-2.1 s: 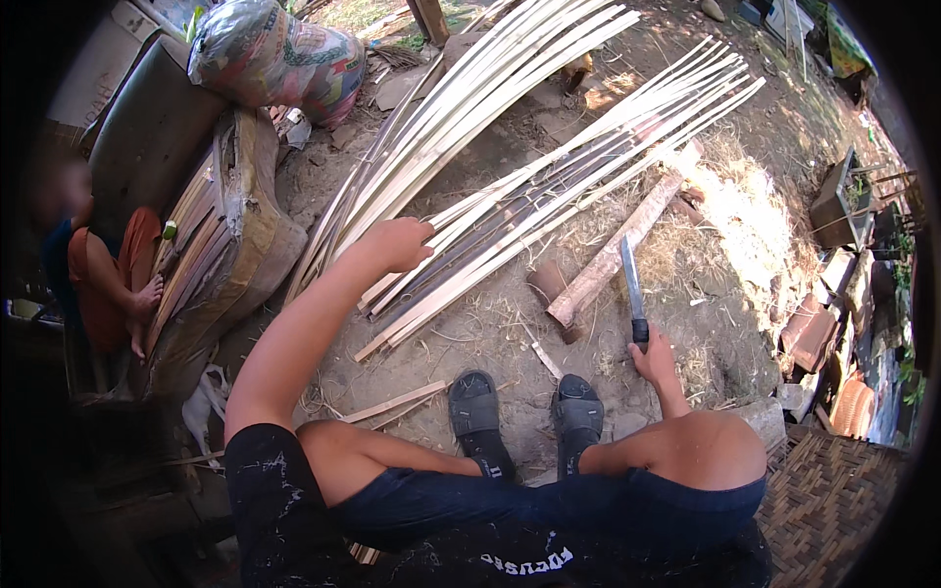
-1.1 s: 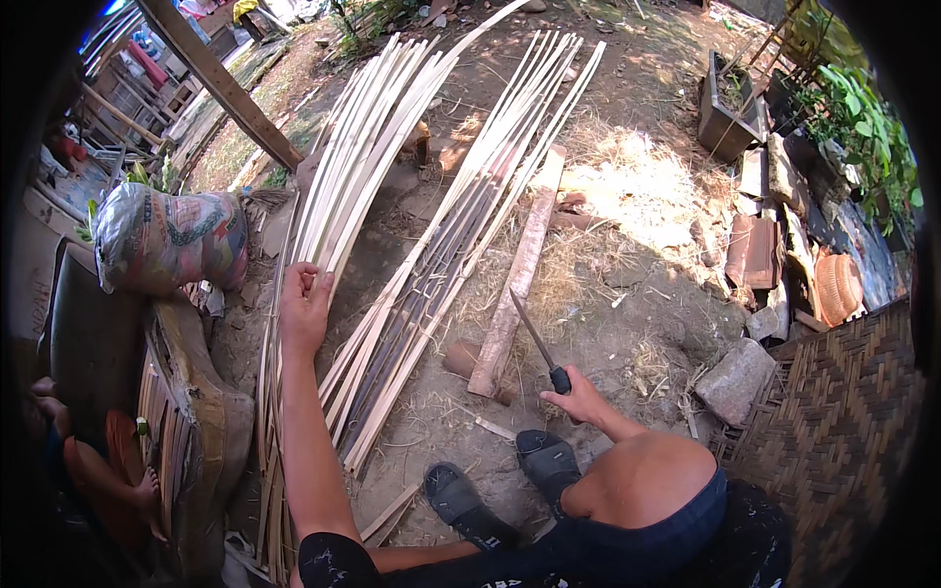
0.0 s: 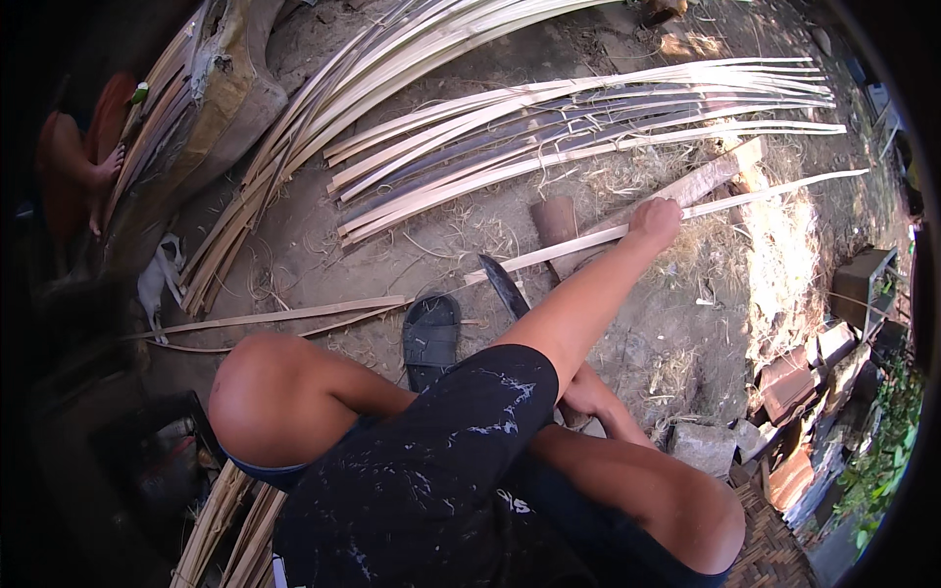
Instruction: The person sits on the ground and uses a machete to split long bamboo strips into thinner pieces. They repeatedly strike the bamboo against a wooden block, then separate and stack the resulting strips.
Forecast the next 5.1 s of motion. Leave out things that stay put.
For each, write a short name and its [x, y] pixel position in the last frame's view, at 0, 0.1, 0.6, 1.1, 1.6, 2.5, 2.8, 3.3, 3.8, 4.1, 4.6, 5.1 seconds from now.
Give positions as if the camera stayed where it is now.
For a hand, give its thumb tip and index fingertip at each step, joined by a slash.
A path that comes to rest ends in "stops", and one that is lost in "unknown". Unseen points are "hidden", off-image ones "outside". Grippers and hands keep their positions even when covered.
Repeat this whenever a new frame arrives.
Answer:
machete with dark handle: [518, 306] [553, 277] [573, 258] [478, 318] [544, 260] [581, 261] [585, 248] [527, 294] [512, 304] [452, 347] [546, 244] [639, 271]
left hand: [678, 217]/[672, 217] [679, 216]/[670, 218] [679, 221]/[674, 208] [669, 211]/[668, 211] [674, 213]/[669, 214] [647, 224]/[645, 214] [668, 223]/[661, 214] [678, 221]/[670, 216] [674, 220]/[668, 215] [674, 219]/[665, 215] [654, 219]/[646, 214] [481, 262]/[463, 268]
right hand: [559, 353]/[553, 354] [557, 349]/[551, 351] [569, 341]/[561, 340] [537, 360]/[534, 349] [558, 345]/[553, 341] [578, 330]/[575, 321] [586, 324]/[583, 318] [553, 345]/[556, 328] [552, 345]/[548, 337] [531, 369]/[526, 351] [552, 345]/[549, 340] [615, 318]/[635, 293]

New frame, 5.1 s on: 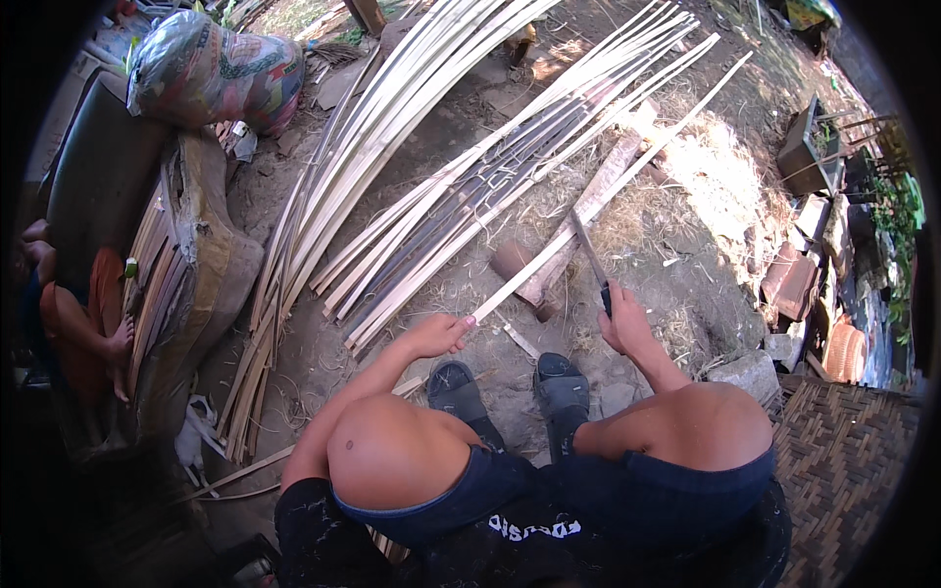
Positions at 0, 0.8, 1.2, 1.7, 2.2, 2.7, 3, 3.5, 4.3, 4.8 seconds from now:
machete with dark handle: [595, 268] [542, 299] [664, 229] [553, 288] [610, 251] [541, 302] [587, 265] [510, 339] [604, 259] [632, 242]
long pale bamboo strip: [606, 198] [620, 199] [596, 212] [605, 203] [600, 214] [602, 219] [608, 199] [596, 211] [568, 241] [566, 240]
left hand: [467, 321]/[457, 335] [456, 346]/[458, 365] [446, 365]/[451, 381] [464, 356]/[454, 366] [424, 376]/[416, 384] [444, 361]/[435, 364] [448, 358]/[447, 376] [445, 355]/[448, 379] [400, 386]/[404, 400] [426, 370]/[429, 377]
right hand: [596, 315]/[601, 286] [620, 279]/[629, 266] [662, 260]/[673, 248] [579, 316]/[584, 296] [626, 282]/[633, 271] [582, 326]/[587, 304] [596, 303]/[600, 286] [561, 343]/[562, 324] [601, 300]/[606, 281] [633, 276]/[638, 268]

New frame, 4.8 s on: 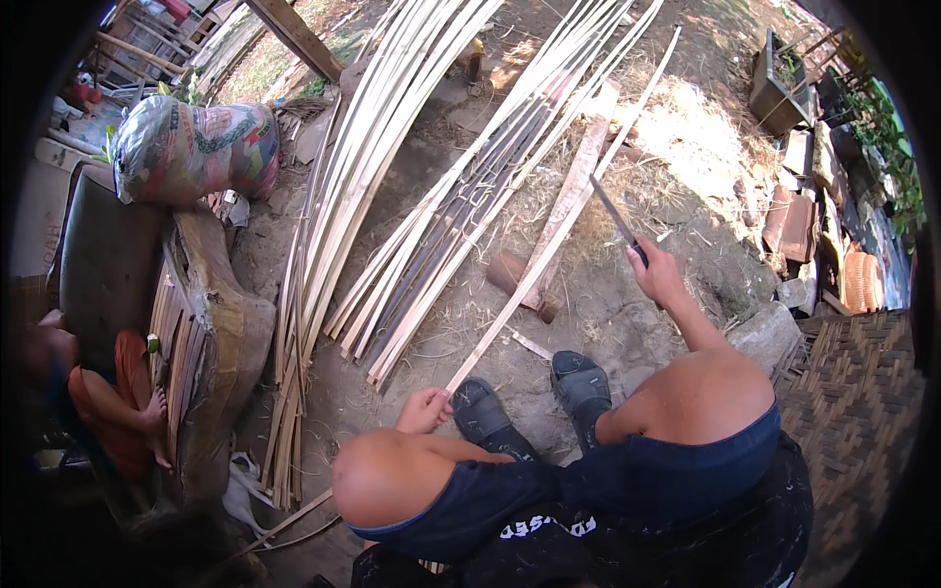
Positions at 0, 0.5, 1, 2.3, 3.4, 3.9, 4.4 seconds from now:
machete with dark handle: [622, 225] [630, 223] [535, 319] [586, 258] [532, 327] [529, 325] [608, 225]
long pale bamboo strip: [559, 238] [552, 229] [545, 251] [532, 276] [527, 286] [524, 284] [517, 289]
left hand: [449, 389]/[454, 394] [472, 363]/[470, 377] [461, 383]/[469, 406] [429, 420]/[432, 439] [472, 373]/[466, 378] [471, 361]/[471, 374] [452, 385]/[455, 401]
right hand: [629, 258]/[634, 249] [630, 256]/[634, 247] [579, 320]/[578, 299] [617, 279]/[620, 265] [568, 338]/[567, 316] [574, 326]/[574, 305] [607, 263]/[615, 251]

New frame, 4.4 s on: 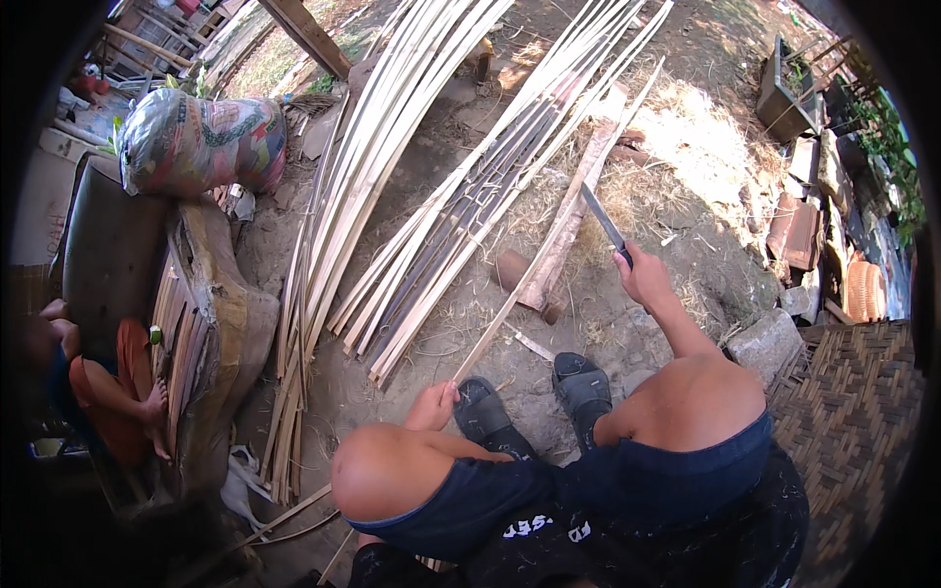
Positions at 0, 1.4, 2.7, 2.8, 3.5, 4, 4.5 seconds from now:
machete with dark handle: [609, 228] [612, 237] [605, 294] [624, 257] [539, 313] [545, 288] [515, 340]
long pale bamboo strip: [518, 291] [500, 285] [531, 235] [515, 307] [479, 334] [486, 327] [483, 335]
left hand: [452, 386]/[454, 402] [470, 352]/[466, 361] [467, 328]/[466, 341] [459, 360]/[457, 372] [445, 373]/[448, 390] [431, 389]/[436, 410] [472, 358]/[464, 361]
right hand: [607, 266]/[615, 254] [607, 257]/[609, 260] [600, 290]/[605, 285] [618, 292]/[627, 273] [580, 321]/[581, 299] [580, 297]/[582, 282] [559, 346]/[557, 322]

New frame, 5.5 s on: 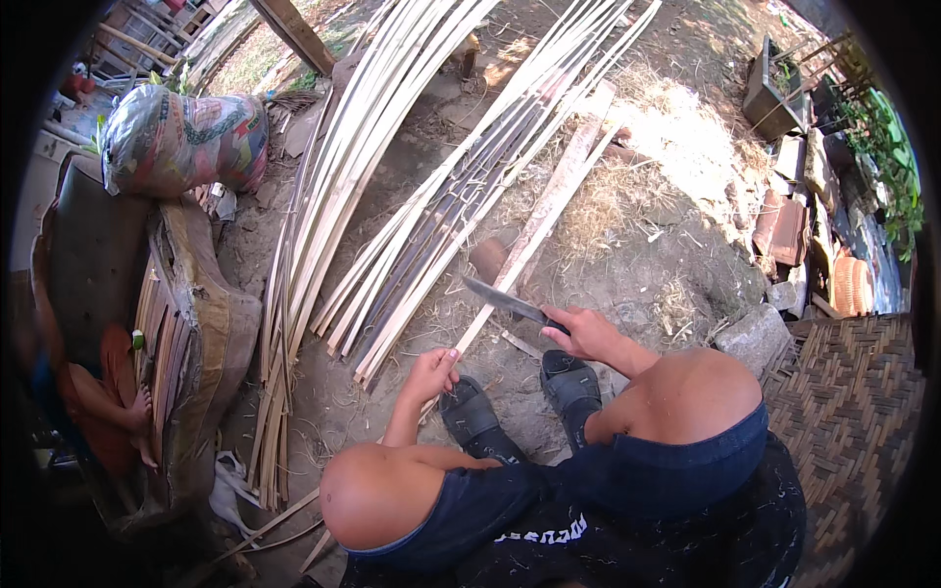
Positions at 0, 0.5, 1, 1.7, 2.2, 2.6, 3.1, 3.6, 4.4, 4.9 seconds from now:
machete with dark handle: [519, 306] [647, 212] [657, 220] [596, 230] [574, 257] [615, 226] [644, 206] [552, 267] [547, 278] [569, 251]
long pale bamboo strip: [468, 338] [459, 343] [468, 339] [456, 350] [462, 346] [450, 354] [455, 341] [445, 357] [424, 378] [415, 383]
left hand: [453, 353]/[458, 372] [435, 372]/[438, 385] [464, 345]/[455, 355] [426, 385]/[426, 408] [459, 343]/[461, 357] [443, 362]/[444, 374] [454, 345]/[450, 360] [437, 359]/[438, 382] [424, 376]/[429, 389] [415, 379]/[417, 396]
right hand: [558, 330]/[557, 309] [637, 238]/[644, 235] [640, 243]/[646, 237] [603, 266]/[607, 257] [580, 295]/[583, 279] [621, 261]/[626, 249] [634, 235]/[641, 228] [571, 305]/[571, 285] [587, 290]/[590, 272] [577, 291]/[579, 276]

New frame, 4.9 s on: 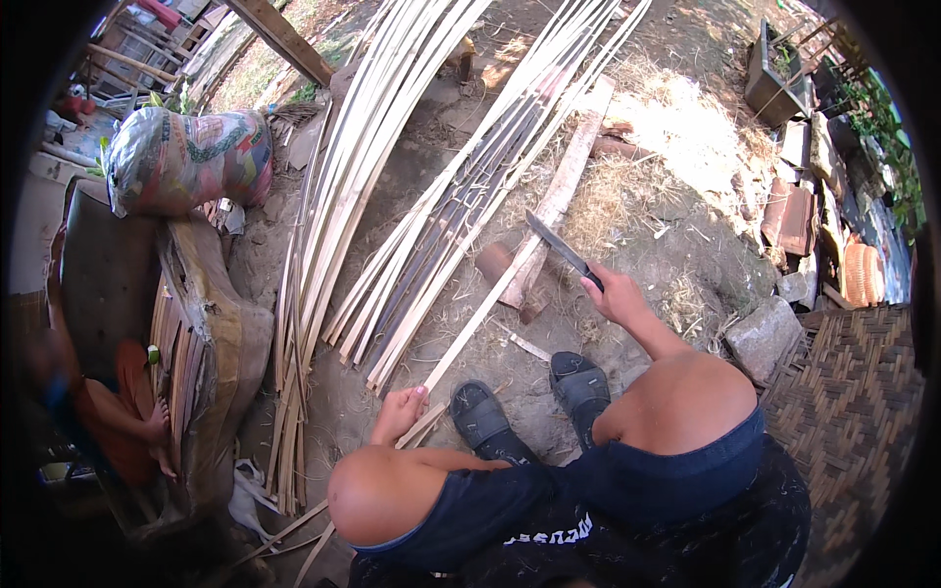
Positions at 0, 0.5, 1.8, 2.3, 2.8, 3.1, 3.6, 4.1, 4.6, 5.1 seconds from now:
machete with dark handle: [568, 253] [581, 247] [527, 312] [569, 258] [585, 245] [632, 215] [613, 207] [606, 229] [608, 221] [533, 298]
long pale bamboo strip: [423, 391] [423, 393] [469, 364] [458, 366] [457, 366] [454, 370] [455, 375] [458, 352] [459, 357] [450, 363]
left hand: [423, 387]/[426, 403] [417, 391]/[422, 408] [470, 354]/[475, 376] [452, 366]/[456, 390] [454, 364]/[456, 389] [451, 366]/[453, 392] [456, 371]/[456, 390] [464, 350]/[459, 358] [462, 352]/[466, 372] [451, 352]/[458, 378]
right hand: [577, 293]/[580, 278] [591, 287]/[593, 271] [573, 316]/[575, 300] [586, 288]/[590, 272] [596, 273]/[599, 259] [626, 247]/[632, 236] [621, 234]/[627, 230] [614, 265]/[620, 253] [608, 253]/[614, 244] [577, 304]/[577, 286]

